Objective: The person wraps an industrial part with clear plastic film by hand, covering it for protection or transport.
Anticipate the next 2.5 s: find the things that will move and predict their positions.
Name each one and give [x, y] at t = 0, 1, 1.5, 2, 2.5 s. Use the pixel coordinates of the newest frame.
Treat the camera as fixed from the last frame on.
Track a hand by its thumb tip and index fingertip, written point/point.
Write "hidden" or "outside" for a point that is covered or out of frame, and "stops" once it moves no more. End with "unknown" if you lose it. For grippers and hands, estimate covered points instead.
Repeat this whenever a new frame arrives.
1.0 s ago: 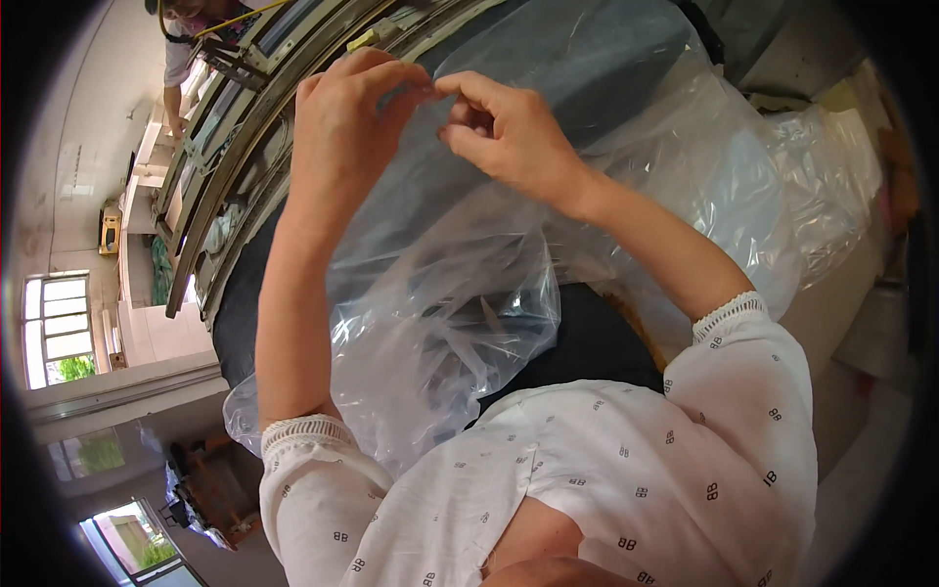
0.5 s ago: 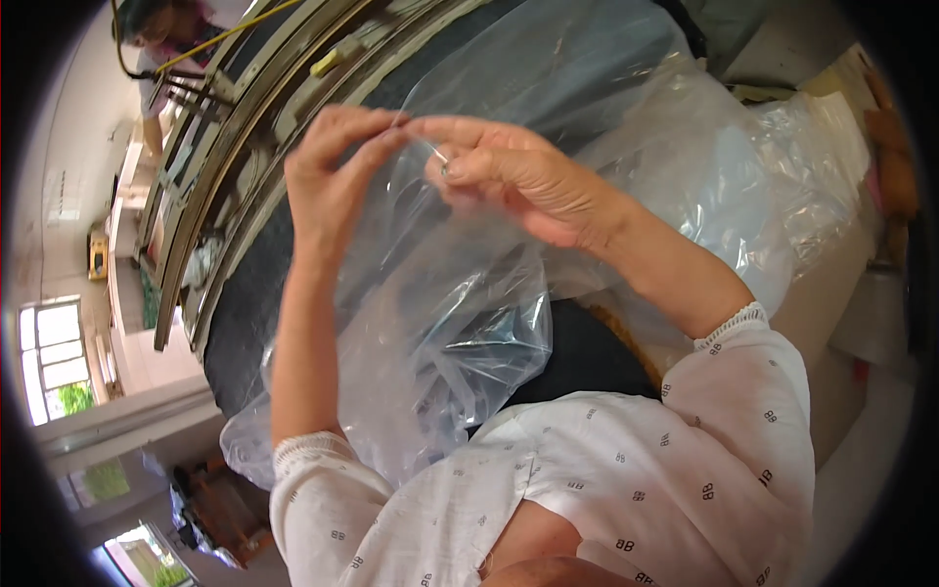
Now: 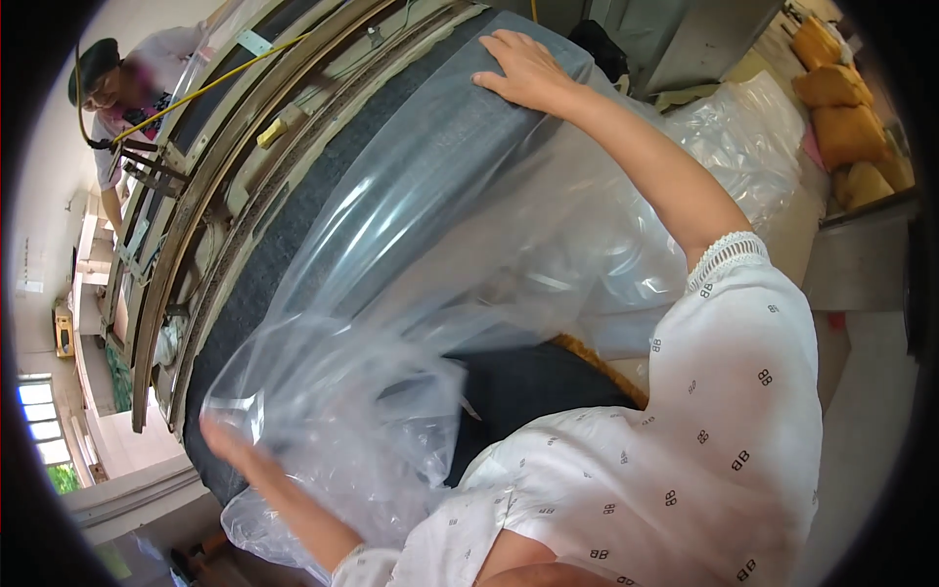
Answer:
large clear plastic film: [403, 293] [344, 424] [306, 437] [370, 431] [350, 337]
left hand: [207, 416]/[209, 407] [188, 474]/[187, 475] [189, 472]/[189, 471] [182, 460]/[182, 459] [178, 456]/[180, 454]
right hand: [481, 73]/[484, 48] [416, 440]/[404, 431] [210, 323]/[228, 334] [386, 367]/[360, 361] [460, 328]/[433, 272]

